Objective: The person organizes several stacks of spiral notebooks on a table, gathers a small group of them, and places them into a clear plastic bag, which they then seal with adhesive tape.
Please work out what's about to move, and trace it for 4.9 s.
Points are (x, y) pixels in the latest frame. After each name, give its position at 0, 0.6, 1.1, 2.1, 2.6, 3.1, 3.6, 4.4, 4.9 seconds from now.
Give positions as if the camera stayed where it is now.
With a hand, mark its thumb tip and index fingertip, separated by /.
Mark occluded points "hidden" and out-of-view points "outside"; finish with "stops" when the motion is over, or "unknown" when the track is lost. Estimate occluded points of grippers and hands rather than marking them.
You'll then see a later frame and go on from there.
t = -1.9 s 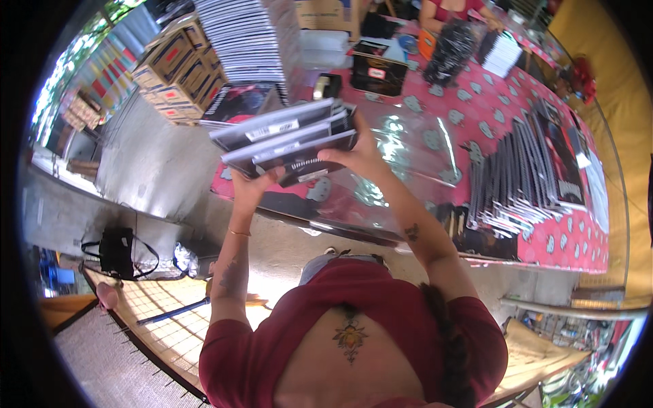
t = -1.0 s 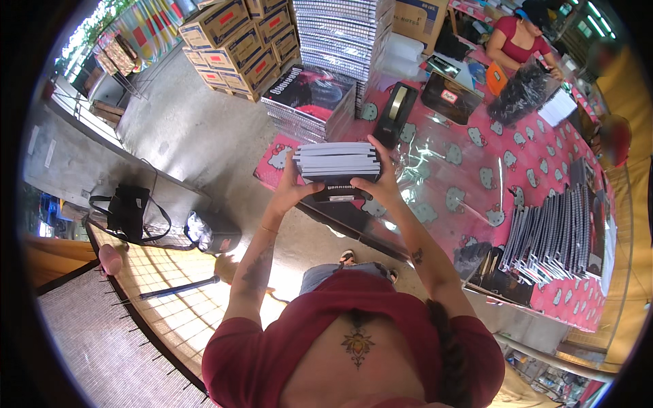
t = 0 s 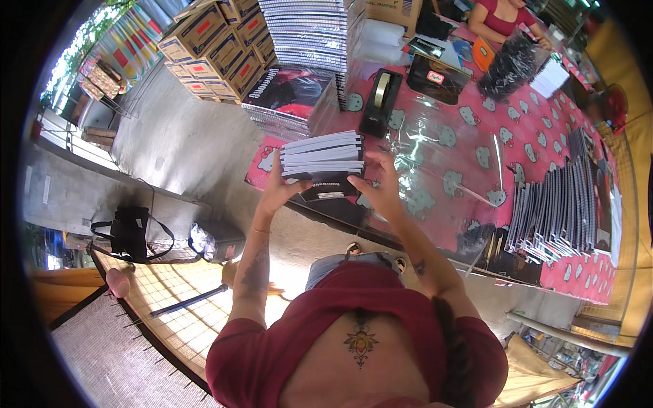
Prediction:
small stack of black spiral notebooks: (322, 163) (321, 162) (320, 163) (338, 162) (419, 171) (453, 177) stops
clear plastic wrapping bag: (441, 175) (441, 175) (441, 175) (441, 175) (441, 175) (441, 175) (424, 195) (431, 184) (427, 185)
left hand: (310, 185)/(294, 150) (305, 180)/(278, 148) (305, 183)/(289, 148) (333, 187)/(324, 130) (405, 158)/(395, 151) (448, 164)/(426, 159) (394, 222)/(391, 214) (400, 220)/(396, 215) (382, 219)/(380, 213)
right hand: (351, 179)/(367, 155) (329, 180)/(353, 141) (329, 183)/(348, 142) (332, 183)/(347, 144) (453, 191)/(445, 183) (479, 187)/(473, 187) (458, 247)/(457, 243) (457, 245)/(458, 240) (469, 256)/(468, 253)

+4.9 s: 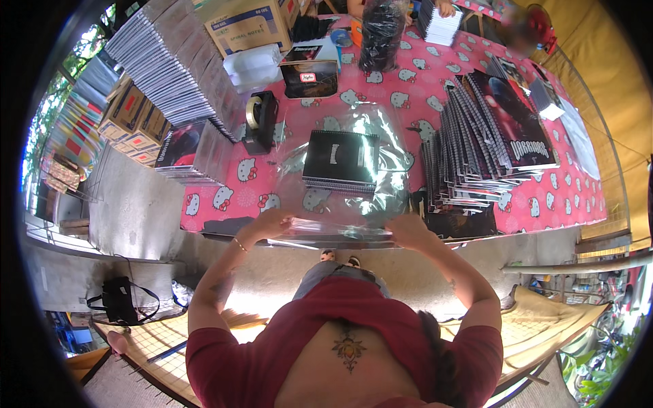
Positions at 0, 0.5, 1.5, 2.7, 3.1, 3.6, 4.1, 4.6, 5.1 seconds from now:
clear plastic wrapping bag: (341, 178) (343, 161) (352, 164) (340, 164) (343, 161) (348, 157) (353, 160) (347, 161) (342, 159)
left hand: (291, 225)/(290, 221) (283, 146)/(286, 143) (352, 112)/(353, 109) (350, 164)/(353, 156) (351, 171)/(356, 156) (354, 172)/(359, 156) (355, 171)/(357, 158) (249, 137)/(249, 139) (242, 156)/(241, 158)
right hand: (392, 232)/(391, 229) (396, 166)/(404, 155) (332, 197)/(333, 172) (342, 186)/(343, 170) (375, 143)/(379, 128) (370, 149)/(374, 127) (367, 191)/(365, 162) (362, 195)/(361, 163) (359, 193)/(362, 164)

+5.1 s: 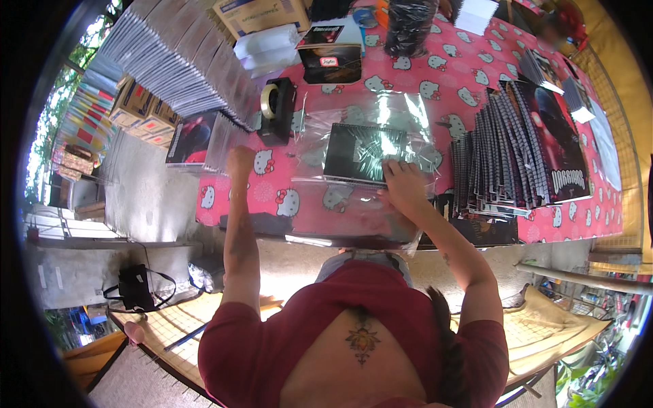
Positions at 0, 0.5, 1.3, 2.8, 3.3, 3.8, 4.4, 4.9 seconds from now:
small stack of black spiral notebooks: (364, 154) (363, 155) (365, 155) (337, 155) (334, 155) (332, 152) (346, 142) (346, 142)
clear plastic wrapping bag: (364, 146) (367, 146) (364, 148) (322, 143) (312, 146) (308, 143) (335, 132) (346, 135)
left hand: (257, 148)/(256, 149) (373, 161)/(354, 167) (368, 189)/(368, 174) (264, 122)/(262, 124) (264, 138)/(261, 141) (300, 111)/(302, 95) (327, 107)/(330, 101) (316, 106)/(318, 101)
right hand: (382, 192)/(387, 162) (377, 195)/(385, 168) (389, 124)/(394, 130) (290, 129)/(303, 110) (298, 123)/(304, 105) (299, 121)/(299, 109) (378, 65)/(378, 48) (337, 96)/(335, 82)

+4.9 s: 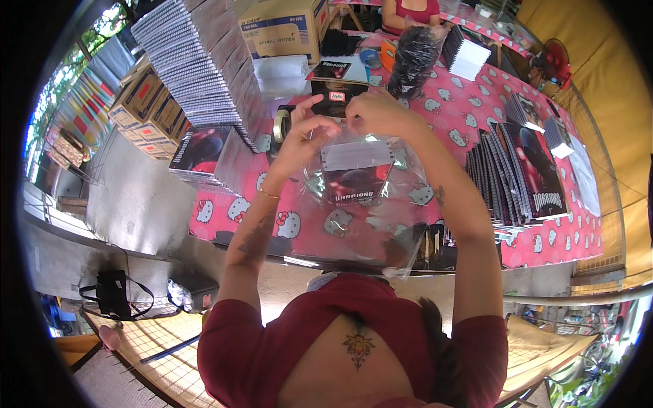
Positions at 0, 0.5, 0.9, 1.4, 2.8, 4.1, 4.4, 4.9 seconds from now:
left hand: (337, 134)/(339, 130) (356, 141)/(360, 137) (364, 152)/(370, 139) (355, 132)/(355, 121) (343, 152)/(346, 133) (351, 119)/(354, 113) (293, 125)/(284, 120) (267, 166)/(267, 165)
right hand: (354, 128)/(353, 116) (388, 161)/(403, 138) (370, 190)/(359, 164) (354, 119)/(352, 113) (369, 168)/(362, 131) (364, 156)/(362, 137) (364, 151)/(363, 138) (365, 151)/(364, 140)

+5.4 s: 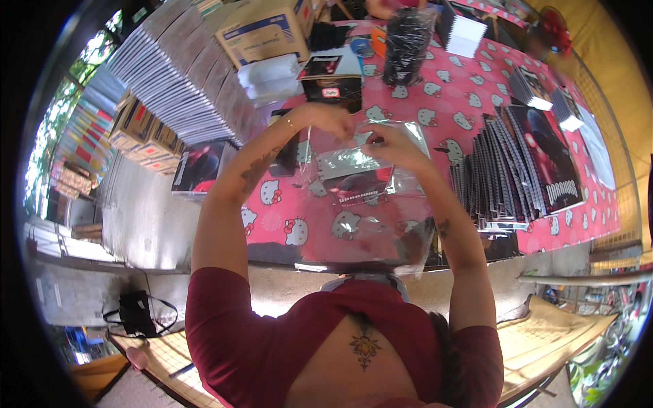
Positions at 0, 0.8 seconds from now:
left hand: (349, 148)/(344, 145) (370, 170)/(356, 139)
right hand: (363, 151)/(361, 133) (359, 205)/(340, 215)

